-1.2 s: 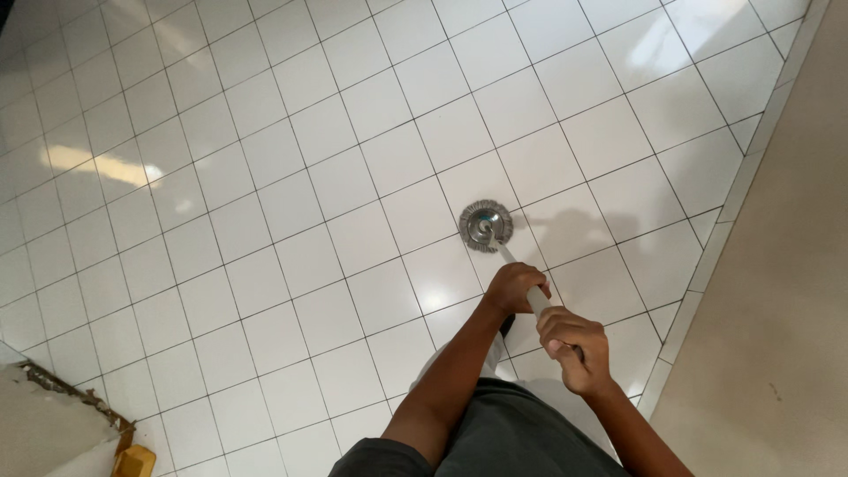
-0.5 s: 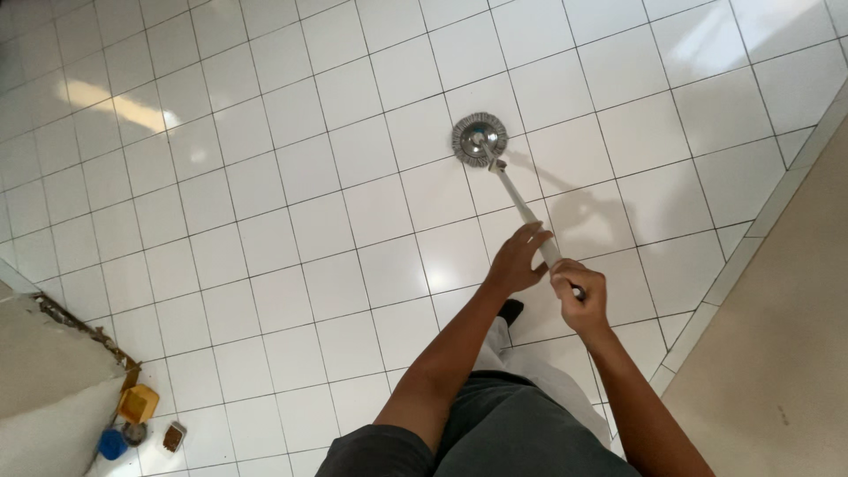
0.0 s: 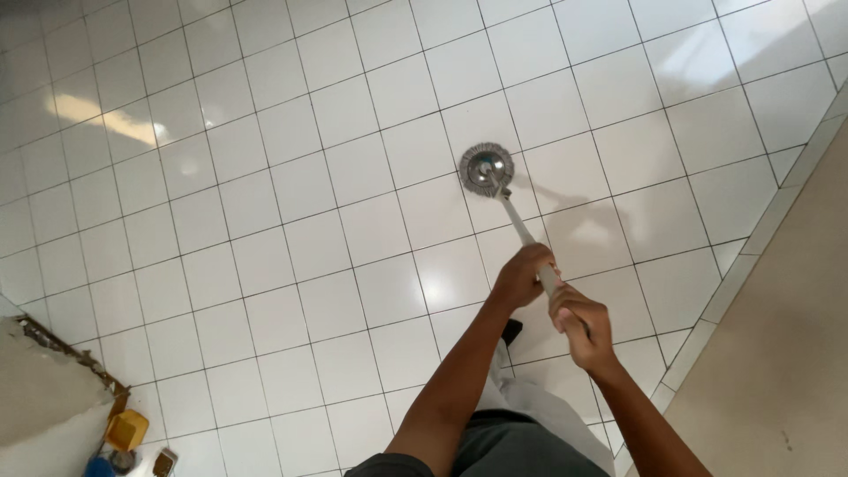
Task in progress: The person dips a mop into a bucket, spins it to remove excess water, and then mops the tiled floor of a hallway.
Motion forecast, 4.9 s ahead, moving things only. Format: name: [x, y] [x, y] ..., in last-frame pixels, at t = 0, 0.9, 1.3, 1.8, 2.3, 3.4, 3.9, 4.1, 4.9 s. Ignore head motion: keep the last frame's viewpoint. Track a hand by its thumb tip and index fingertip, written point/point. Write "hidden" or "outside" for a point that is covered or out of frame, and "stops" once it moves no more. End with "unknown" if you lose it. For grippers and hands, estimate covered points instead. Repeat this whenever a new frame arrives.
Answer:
spin mop with gray handle: [521, 228] [493, 298] [456, 314] [383, 181] [355, 126] [377, 189] [407, 311] [434, 314] [427, 278]
left hand: [552, 279]/[550, 267] [544, 332]/[537, 325] [506, 346]/[492, 344] [433, 222]/[424, 217] [407, 168]/[396, 160] [376, 236]/[378, 229] [391, 306]/[392, 300] [384, 318]/[388, 314] [349, 335]/[352, 329]
right hand: [563, 307]/[569, 330] [559, 357]/[575, 388] [502, 396]/[506, 417] [397, 231]/[405, 253] [365, 134]/[374, 162] [421, 204]/[433, 229] [451, 311]/[451, 314] [461, 308]/[460, 327] [425, 260]/[429, 265]

